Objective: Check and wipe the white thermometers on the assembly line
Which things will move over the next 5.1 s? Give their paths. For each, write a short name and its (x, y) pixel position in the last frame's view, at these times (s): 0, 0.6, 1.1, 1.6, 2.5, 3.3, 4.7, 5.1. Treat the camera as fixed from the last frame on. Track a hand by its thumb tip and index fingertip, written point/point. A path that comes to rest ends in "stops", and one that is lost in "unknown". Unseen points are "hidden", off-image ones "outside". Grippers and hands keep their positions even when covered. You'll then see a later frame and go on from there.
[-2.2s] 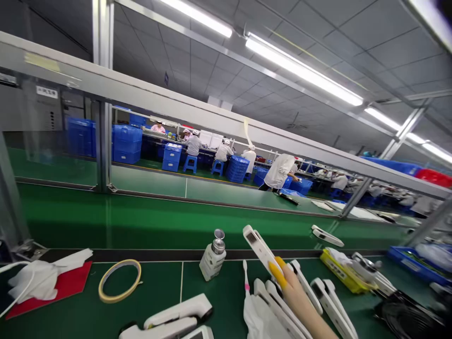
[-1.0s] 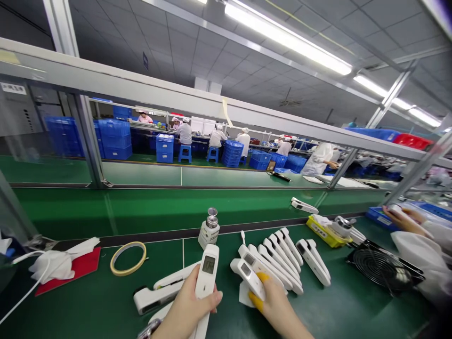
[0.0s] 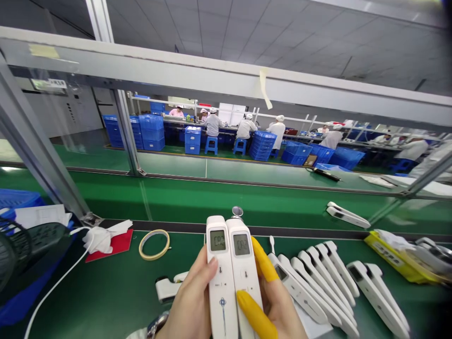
white infrared thermometer: (244, 278) (247, 277) (247, 276) (254, 279) (247, 276) (240, 276) (226, 240) (269, 319)
white infrared thermometer: (221, 278) (223, 279) (223, 278) (217, 277) (221, 280) (222, 277) (216, 231) (247, 300)
pair of white thermometers: hidden hidden hidden hidden hidden hidden (429, 305) (426, 333)
left hand: (218, 256)/(221, 234) (211, 249)/(232, 243) (211, 248)/(229, 238) (231, 265)/(229, 248) (212, 245)/(227, 239) (231, 258)/(225, 234) (239, 250)/(226, 232) outside/(253, 267)
right hand: (233, 305)/(236, 267) (238, 300)/(244, 260) (234, 300)/(250, 247) (267, 281)/(253, 250) (265, 278)/(257, 250) (240, 284)/(238, 253) (426, 311)/(430, 319) (347, 304)/(327, 284)

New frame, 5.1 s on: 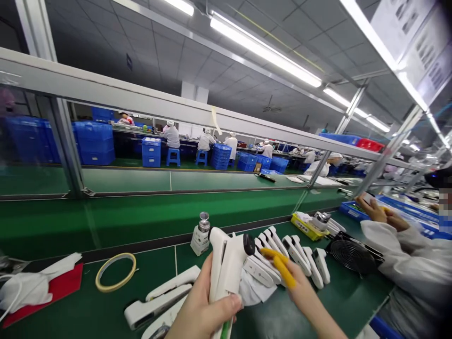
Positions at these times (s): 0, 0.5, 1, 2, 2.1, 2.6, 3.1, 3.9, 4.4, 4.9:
white infrared thermometer: (231, 281) (244, 306) (200, 267) (147, 242) (152, 242) (184, 251) (194, 259) (195, 262) (229, 272) (245, 295)
white infrared thermometer: (216, 275) (228, 302) (187, 260) (132, 241) (137, 241) (170, 249) (180, 257) (182, 258) (217, 276) (211, 278)
white wiping cloth: (256, 290) (256, 290) (256, 290) (206, 221) (205, 223) (209, 230) (193, 244) (224, 236) (225, 266) (226, 291)
left hand: (240, 285)/(219, 253) (230, 276)/(224, 262) (213, 284)/(200, 242) (155, 235)/(156, 224) (159, 236)/(161, 224) (189, 260)/(180, 228) (196, 281)/(185, 234) (198, 282)/(190, 237) (211, 273)/(210, 256) (215, 269)/(211, 250)
right hand: (278, 261)/(268, 253) (255, 285)/(246, 270) (243, 270)/(238, 258) (211, 226)/(205, 221) (208, 228)/(203, 222) (218, 227)/(212, 220) (206, 256)/(196, 246) (229, 255)/(219, 242) unknown

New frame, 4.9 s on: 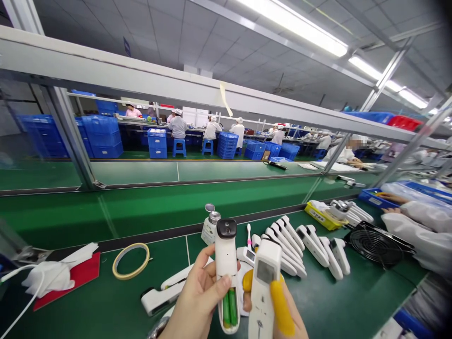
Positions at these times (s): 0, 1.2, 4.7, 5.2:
white infrared thermometer: (227, 276) (240, 283) hidden hidden
left hand: (231, 267)/(224, 245) (237, 274)/(237, 253) unknown
right hand: (264, 279)/(254, 274) (269, 279)/(268, 248) unknown

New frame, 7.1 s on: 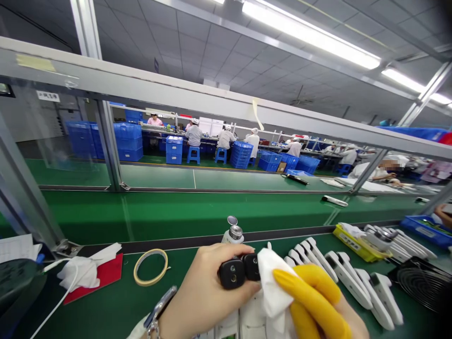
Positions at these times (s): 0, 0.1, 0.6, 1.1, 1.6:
white infrared thermometer: (252, 297) (252, 301) (261, 305) (271, 311) (266, 305)
white infrared thermometer: (230, 301) (233, 305) (242, 304) (250, 315) (245, 315)
white wiping cloth: (265, 299) (262, 298) (267, 298) (294, 301) (281, 300)
left hand: (254, 283)/(259, 255) (257, 286)/(260, 256) (261, 282)/(257, 239) (273, 294)/(224, 219) (261, 286)/(219, 217)

